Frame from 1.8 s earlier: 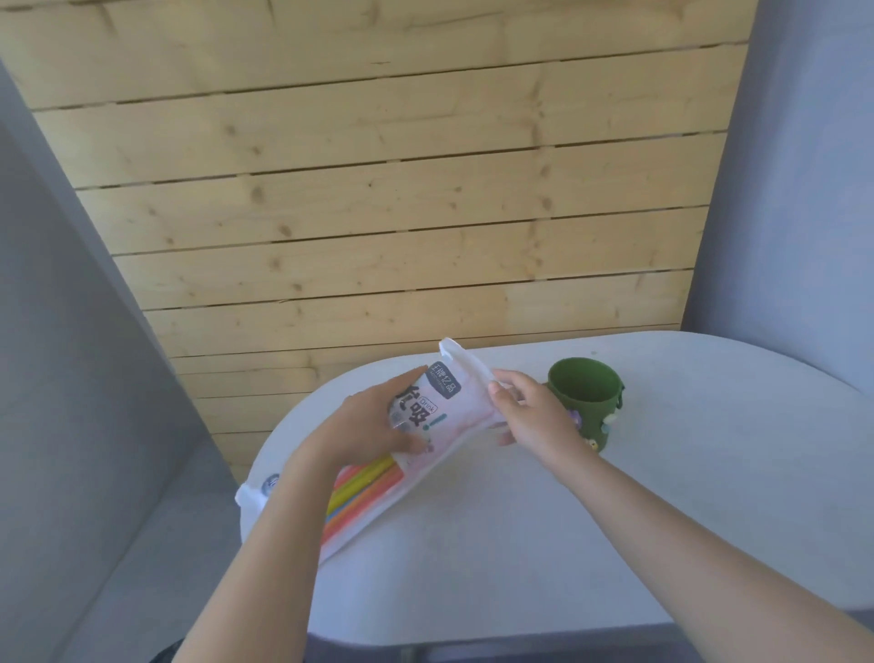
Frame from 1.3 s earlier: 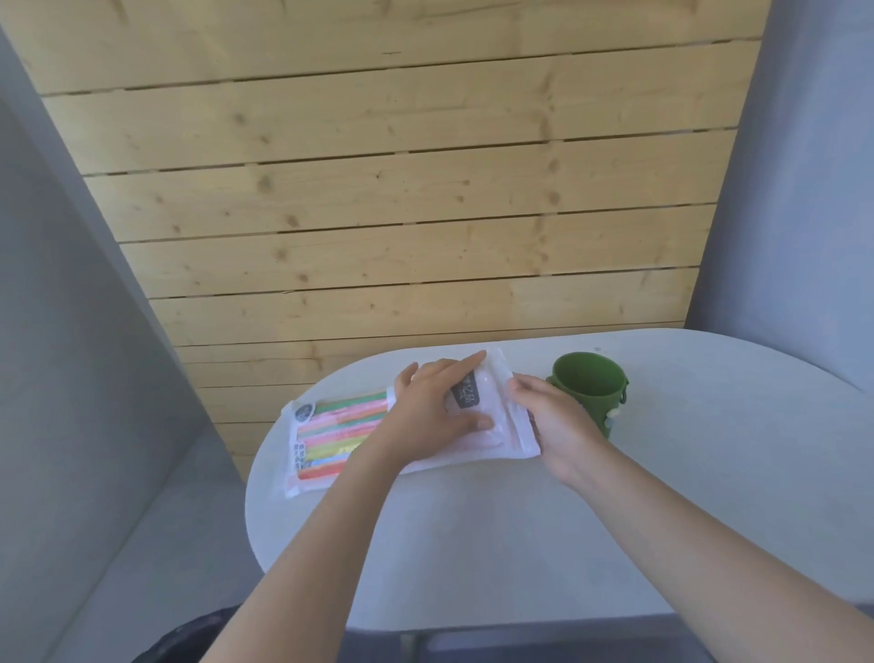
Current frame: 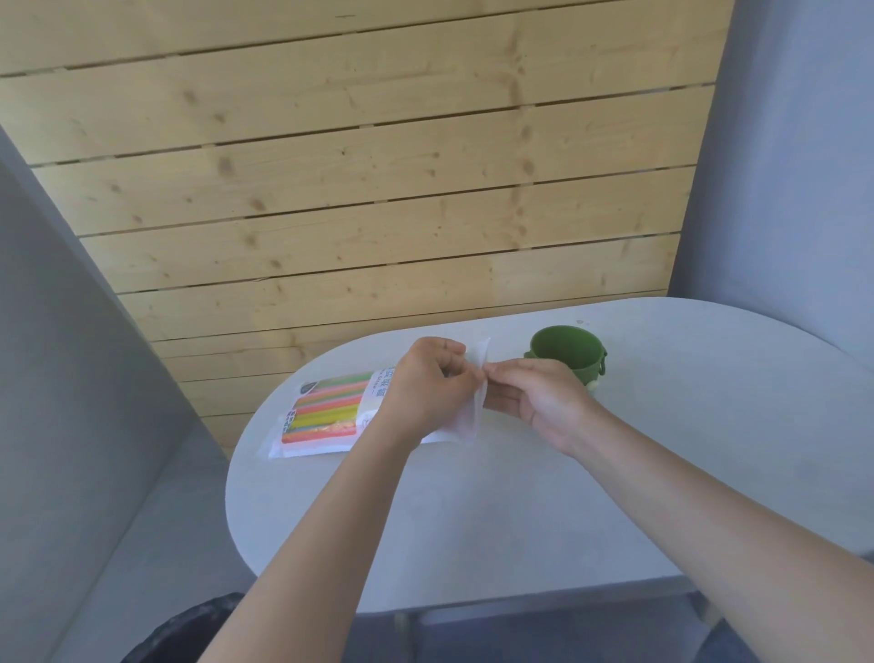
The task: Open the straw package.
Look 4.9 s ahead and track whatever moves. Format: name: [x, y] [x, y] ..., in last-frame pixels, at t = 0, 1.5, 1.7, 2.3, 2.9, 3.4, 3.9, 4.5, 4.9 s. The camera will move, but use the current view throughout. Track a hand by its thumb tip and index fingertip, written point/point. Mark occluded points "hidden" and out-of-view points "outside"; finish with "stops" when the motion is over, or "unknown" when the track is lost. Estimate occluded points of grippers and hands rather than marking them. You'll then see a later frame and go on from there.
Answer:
white plastic straw package: [378, 405] [367, 389] [371, 390] [398, 379] [387, 385] [355, 381] [333, 334] [396, 323] [371, 331]
left hand: [475, 366]/[478, 381] [435, 351]/[437, 368] [451, 351]/[455, 372] [466, 401]/[457, 330] [480, 409]/[448, 334] [384, 404]/[423, 340] [365, 365]/[431, 314] [409, 286]/[395, 315] [402, 299]/[379, 326]
right hand: [484, 371]/[472, 376] [487, 368]/[485, 375] [474, 365]/[474, 375] [495, 358]/[489, 357] [482, 345]/[483, 359] [496, 341]/[482, 346] [501, 320]/[462, 341] [482, 315]/[484, 308] [443, 320]/[447, 295]

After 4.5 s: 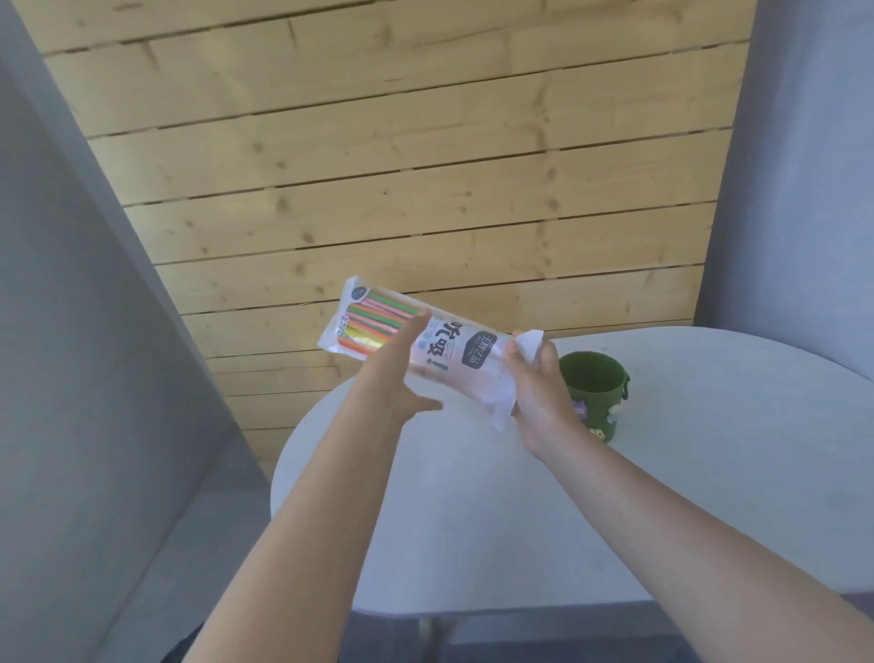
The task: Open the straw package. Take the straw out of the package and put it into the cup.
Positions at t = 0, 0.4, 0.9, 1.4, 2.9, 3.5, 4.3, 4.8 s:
white plastic straw package: [430, 344] [409, 352] [386, 319] [374, 309] [371, 352] [382, 362] [415, 356] [416, 352]
bunch of green, orange and pink straws: hidden hidden hidden [503, 381] [532, 328] [703, 315] [639, 319] [661, 331]
left hand: [442, 311]/[428, 337] [435, 323]/[412, 348] [423, 303]/[394, 303] [418, 304]/[392, 290] [417, 331]/[368, 358] [431, 345]/[381, 375] [461, 344]/[414, 362] [464, 339]/[420, 355]
right hand: [508, 339]/[510, 333] [472, 342]/[476, 320] [519, 337]/[483, 345] [508, 355]/[477, 357] [578, 293]/[559, 310] [818, 228]/[785, 276] [620, 256]/[618, 282] [622, 293]/[635, 293]

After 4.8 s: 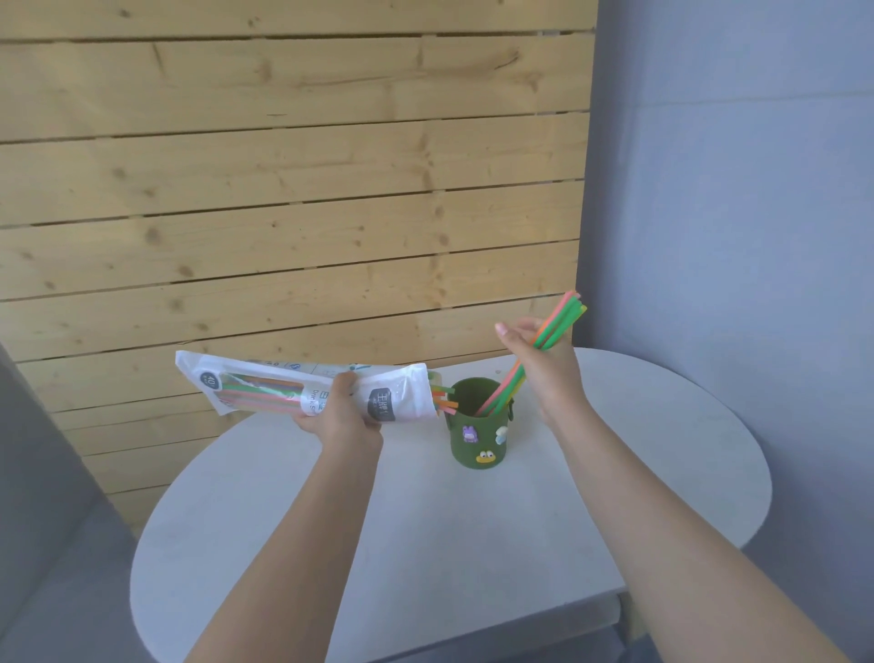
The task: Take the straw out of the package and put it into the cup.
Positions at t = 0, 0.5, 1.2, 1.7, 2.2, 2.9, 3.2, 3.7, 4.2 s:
white plastic straw package: [309, 390] [300, 381] [254, 330] [236, 342] [220, 384] [237, 398] [253, 404] [239, 420] [237, 414]
bunch of green, orange, yellow and blue straws: hidden hidden [425, 400] [407, 391] [398, 373] [399, 362] [419, 347] [516, 321] [604, 313]
left hand: [358, 373]/[314, 392] [356, 363]/[314, 381] [319, 327]/[269, 326] [305, 336]/[253, 339] [281, 355]/[246, 383] [285, 365]/[256, 397] [292, 372]/[274, 400] [284, 382]/[268, 412] [287, 380]/[253, 419]
right hand: [499, 324]/[512, 322] [550, 302]/[586, 265] [442, 349]/[418, 366] [417, 361]/[407, 387] [434, 332]/[441, 356] [438, 316]/[430, 324] [495, 281]/[472, 289] [635, 223]/[606, 234] [697, 205]/[672, 219]

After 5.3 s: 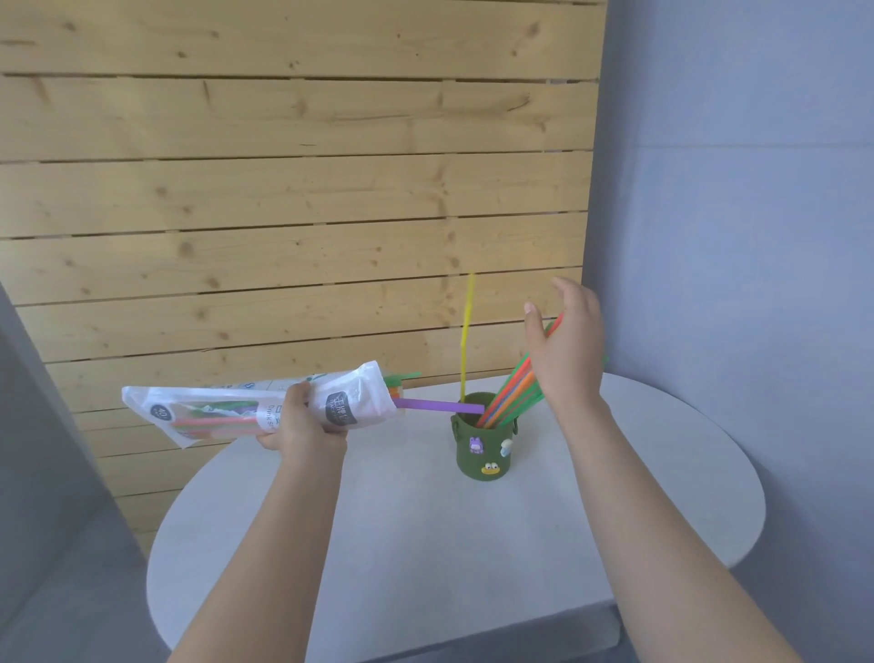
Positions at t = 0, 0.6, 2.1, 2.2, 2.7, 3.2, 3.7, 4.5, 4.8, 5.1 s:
white plastic straw package: [262, 409] [255, 400] [238, 357] [230, 363] [246, 360] [243, 383] [249, 387] [266, 410] [265, 410] [256, 413]
bunch of mostly green straws: hidden hidden [435, 389] [431, 387] [435, 385] [442, 366] [459, 361] [516, 313] [562, 303] [612, 289]
thick purple straw: hidden hidden hidden hidden [420, 391] [423, 377] [435, 369] [478, 333] [526, 317] [575, 316]
left hand: [314, 382]/[280, 410] [303, 370]/[286, 388] [306, 350]/[240, 359] [299, 351]/[236, 367] [312, 351]/[249, 367] [302, 359]/[255, 384] [304, 363]/[261, 385] [304, 376]/[294, 394] [303, 377]/[297, 394] [296, 380]/[286, 395]
right hand: [534, 300]/[547, 283] [489, 312]/[487, 300] [459, 373]/[430, 365] [472, 371]/[435, 360] [411, 363]/[414, 366] [442, 338]/[449, 351] [453, 323]/[444, 347] [533, 266]/[519, 299] [598, 245]/[577, 285] [628, 232]/[613, 281]

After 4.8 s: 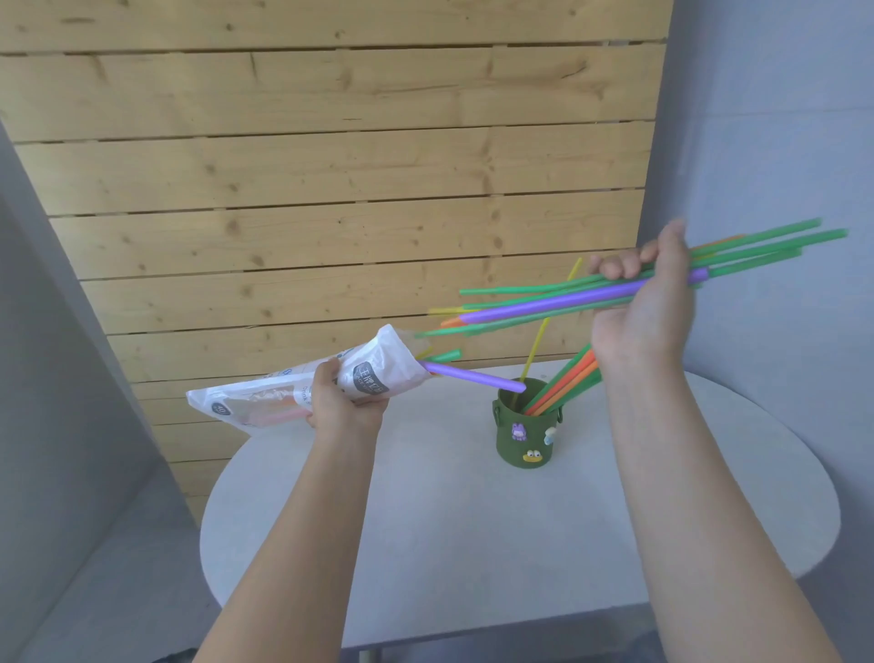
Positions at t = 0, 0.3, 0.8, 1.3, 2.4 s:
bunch of mostly green straws: [628, 283] [690, 268] [595, 297] [583, 333] [572, 354]
thick purple straw: [584, 298] [641, 298] [570, 338] [517, 496] hidden
right hand: [671, 219]/[647, 264] [711, 204]/[691, 259] [578, 254]/[593, 256] [582, 268]/[604, 250] [608, 283]/[603, 275]

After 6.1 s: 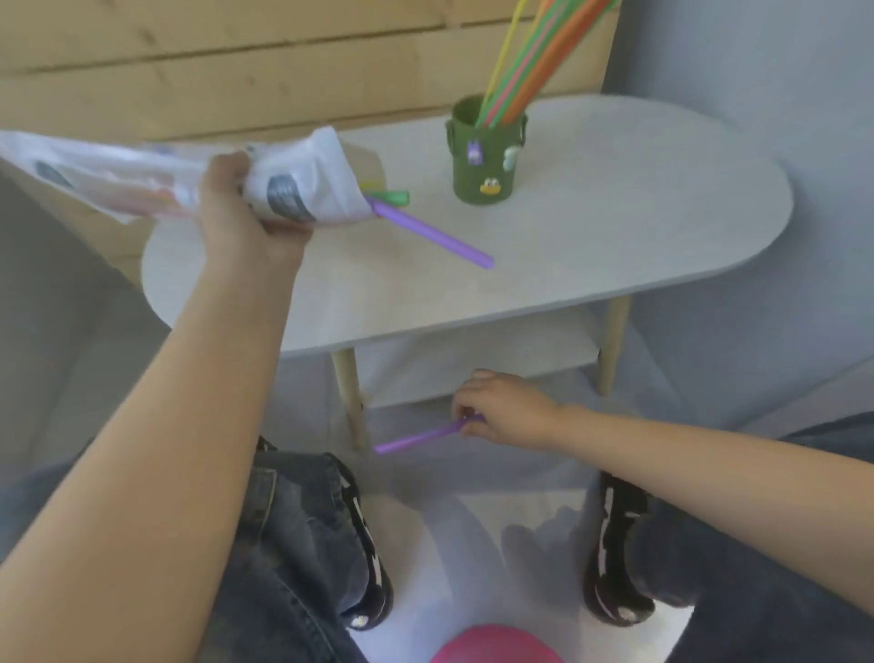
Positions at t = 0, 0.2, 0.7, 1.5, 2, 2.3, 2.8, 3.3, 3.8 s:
white plastic straw package: [184, 180] [148, 166] [147, 142] [210, 125] [207, 107] [136, 20] outside [191, 40] [152, 88]
thick purple straw: [430, 435] [426, 412] [460, 109] [472, 20] outside stops
left hand: [259, 157]/[265, 156] [230, 137]/[234, 139] [208, 108]/[218, 117] [257, 88]/[252, 113] [249, 67]/[248, 83] outside/[180, 18] outside [253, 36]/[248, 43] [215, 67]/[213, 84]
right hand: [458, 430]/[458, 414] [452, 405]/[454, 388] [509, 177]/[504, 174] [520, 4]/[516, 38] outside/[405, 20] [428, 75]/[414, 123] [424, 121]/[397, 150] [426, 78]/[422, 97] [447, 35]/[422, 90]

